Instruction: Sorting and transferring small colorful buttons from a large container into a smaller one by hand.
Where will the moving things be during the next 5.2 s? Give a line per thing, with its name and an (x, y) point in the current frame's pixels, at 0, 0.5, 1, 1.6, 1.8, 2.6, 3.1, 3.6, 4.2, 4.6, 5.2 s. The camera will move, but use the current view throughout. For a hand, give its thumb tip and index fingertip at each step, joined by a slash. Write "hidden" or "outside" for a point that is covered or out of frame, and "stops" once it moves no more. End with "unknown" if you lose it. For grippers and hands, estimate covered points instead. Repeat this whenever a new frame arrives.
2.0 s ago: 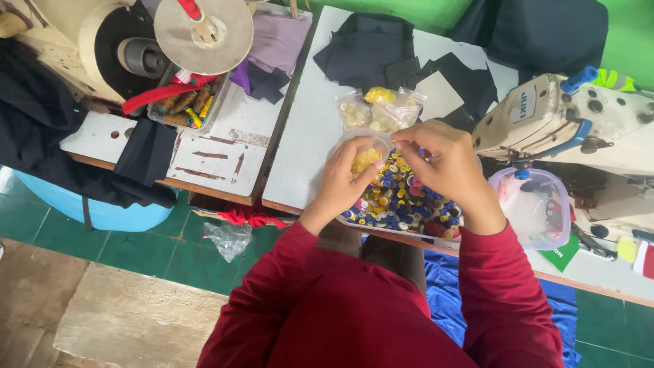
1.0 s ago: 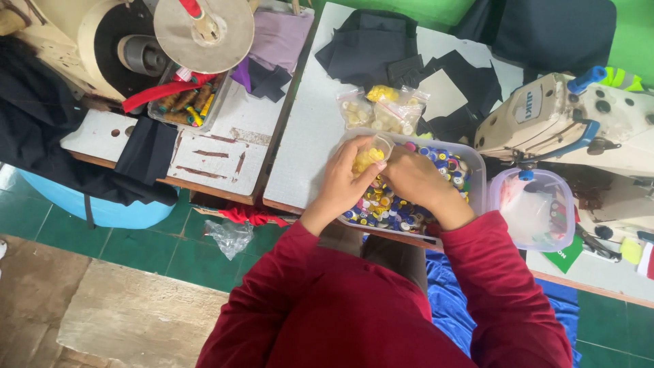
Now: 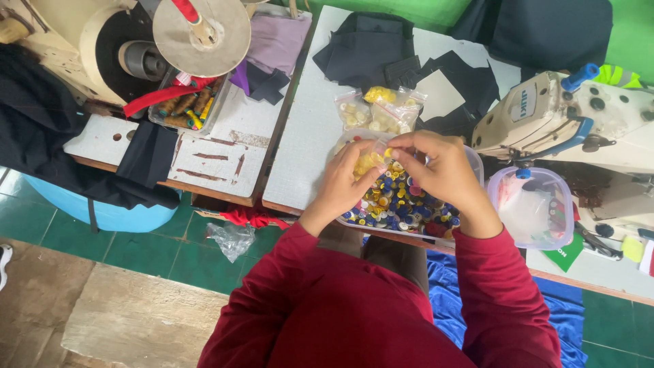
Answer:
right hand: (395, 150)/(387, 144) (410, 165)/(404, 161) (409, 166)/(405, 161) (404, 171)/(399, 170) (402, 177)/(400, 174) (388, 156)/(382, 150) (393, 160)/(393, 156) (399, 162)/(398, 155) (410, 144)/(405, 141) (401, 145)/(399, 140) (394, 176)/(389, 176)

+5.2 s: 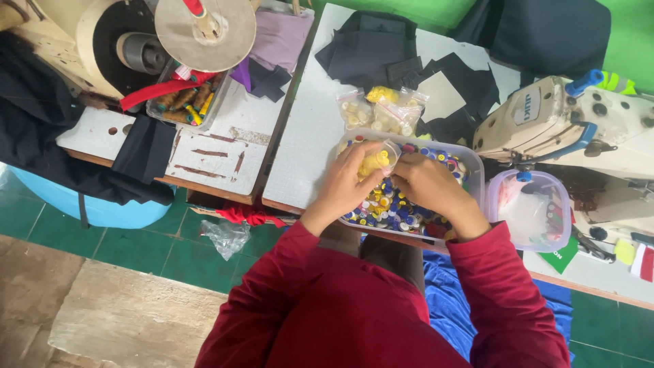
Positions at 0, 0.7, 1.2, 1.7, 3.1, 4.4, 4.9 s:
right hand: (395, 177)/(391, 176) (390, 182)/(391, 183) (403, 174)/(395, 173) (409, 158)/(406, 154) (383, 182)/(382, 178) (386, 186)/(385, 181) (391, 182)/(389, 181)

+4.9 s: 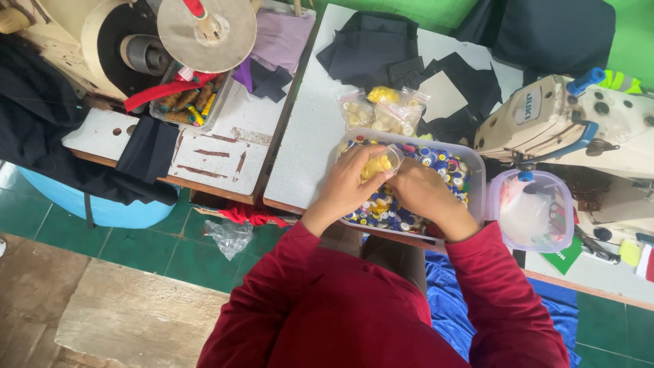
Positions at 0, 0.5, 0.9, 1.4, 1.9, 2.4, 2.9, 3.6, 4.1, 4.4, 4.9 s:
right hand: (391, 182)/(389, 181) (408, 145)/(404, 143) (394, 157)/(387, 157) (408, 150)/(404, 146) (385, 182)/(391, 175) (392, 176)/(394, 167) (386, 178)/(393, 166) (388, 177)/(392, 170) (389, 192)/(388, 185) (409, 155)/(412, 151) (401, 159)/(404, 156)

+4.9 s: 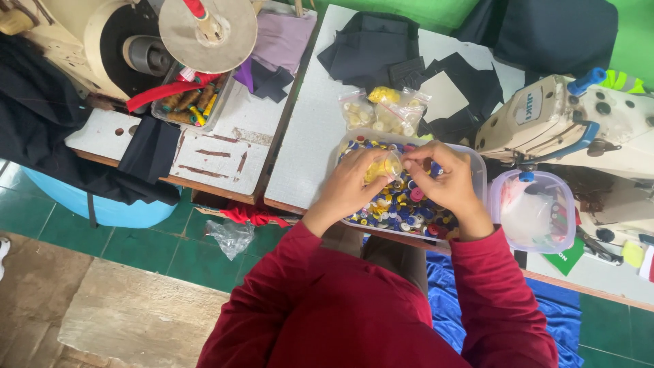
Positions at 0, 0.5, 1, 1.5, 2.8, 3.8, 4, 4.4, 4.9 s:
right hand: (402, 159)/(405, 156) (382, 206)/(375, 198) (382, 199)/(377, 195) (373, 201)/(371, 190) (403, 162)/(403, 160) (376, 201)/(376, 195) (373, 202)/(373, 196) (380, 198)/(381, 196) (389, 190)/(399, 183)

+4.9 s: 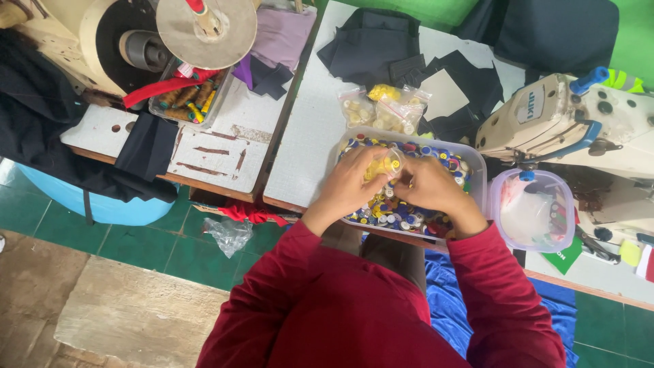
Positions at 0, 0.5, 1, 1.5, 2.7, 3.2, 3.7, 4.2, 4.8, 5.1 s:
small zip bag of yellow buttons: (383, 165) (383, 164) (365, 150) (359, 147) (355, 149) (359, 150) (361, 152) (384, 168) (386, 168) (388, 164)
left hand: (386, 176)/(387, 152) (387, 175)/(387, 151) (364, 142)/(363, 124) (374, 163)/(368, 131) (373, 166)/(370, 132) (378, 163)/(370, 130) (381, 162)/(372, 131) (391, 181)/(393, 144) (392, 189)/(393, 154) (394, 183)/(389, 125)
right hand: (389, 188)/(399, 181) (406, 155)/(400, 149) (384, 199)/(381, 197) (385, 188)/(380, 184) (381, 197)/(377, 198) (376, 195)/(380, 196) (384, 191)/(384, 190) (409, 159)/(412, 164) (412, 160)/(410, 145) (394, 158)/(396, 153)

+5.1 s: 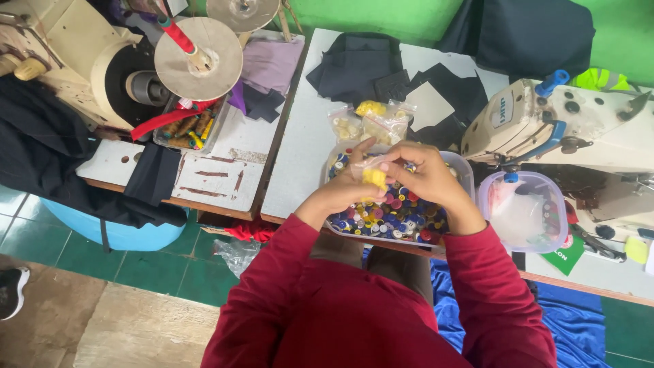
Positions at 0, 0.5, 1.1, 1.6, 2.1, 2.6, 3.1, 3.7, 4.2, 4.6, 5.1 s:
small zip bag of yellow buttons: (374, 175) (381, 165) (383, 169) (384, 166) (385, 169) (372, 111) (375, 122) stops
left hand: (382, 193)/(375, 137) (374, 154)/(379, 150) (378, 165)/(377, 162) (375, 161)/(374, 161) (376, 162)/(373, 154) (377, 203)/(380, 186) (374, 206)/(375, 190) (371, 200)/(373, 189) (371, 201)/(373, 190) (374, 191)/(378, 177) (364, 173)/(367, 161)
right hand: (378, 168)/(380, 163) (390, 150)/(390, 152) (384, 160)/(385, 161) (390, 160)/(392, 159) (393, 157)/(392, 158) (396, 107)/(395, 105) (402, 139)/(406, 123) (506, 203)/(504, 204) (499, 206)/(512, 183) (519, 208)/(521, 190) (529, 212)/(535, 201)

